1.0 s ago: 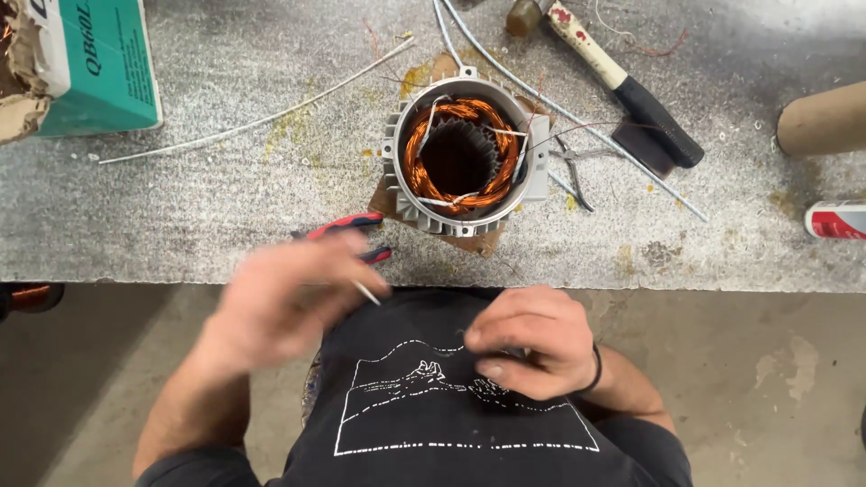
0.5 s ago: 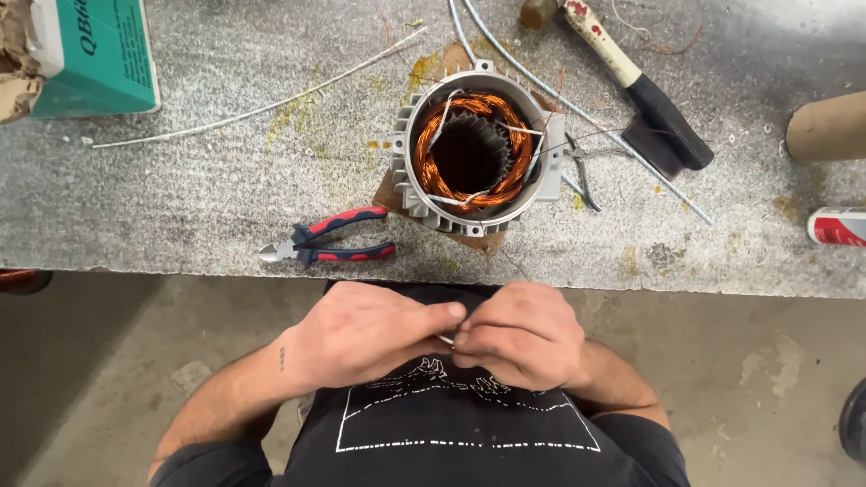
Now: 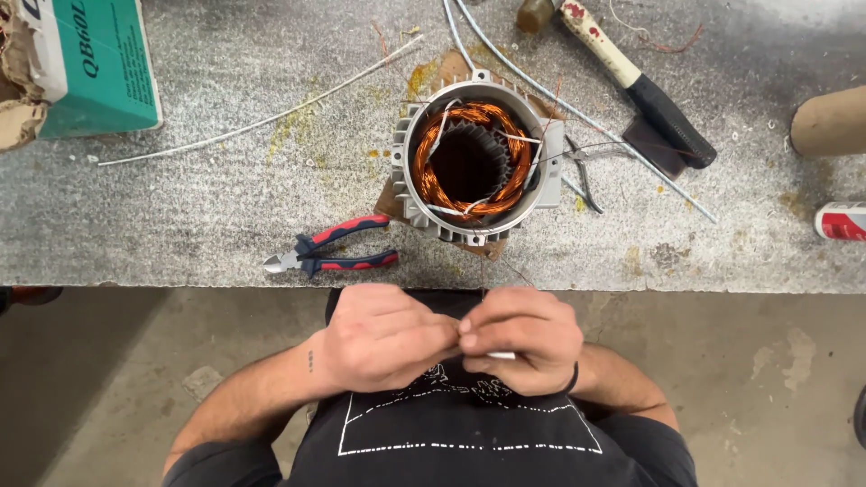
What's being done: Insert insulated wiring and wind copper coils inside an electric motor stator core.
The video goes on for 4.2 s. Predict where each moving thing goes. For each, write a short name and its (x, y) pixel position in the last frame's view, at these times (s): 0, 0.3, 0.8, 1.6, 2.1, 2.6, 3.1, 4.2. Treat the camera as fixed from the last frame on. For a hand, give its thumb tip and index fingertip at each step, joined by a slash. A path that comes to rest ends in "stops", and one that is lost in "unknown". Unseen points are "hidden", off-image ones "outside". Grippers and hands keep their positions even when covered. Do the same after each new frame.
short white insulating sleeve: (487, 354) (601, 305) (632, 181) (659, 138) (586, 162) (531, 172) (529, 164) (514, 172)
thin copper lead wire: (606, 143) (606, 143) (548, 160) (561, 156) (528, 155) (501, 172) (499, 163) (562, 130)
left hand: (454, 345)/(453, 330) (433, 257)/(425, 235) (513, 179)/(534, 154) (525, 166)/(537, 154) (503, 179)/(521, 153) (517, 189)/(544, 147) (499, 181)/(515, 161) (500, 195)/(516, 157)
right hand: (464, 361)/(470, 332) (567, 306)/(571, 297) (613, 167)/(603, 156) (652, 141)/(636, 103) (568, 135)/(574, 121) (503, 156)/(521, 144) (496, 156)/(518, 144) (536, 156)/(554, 140)

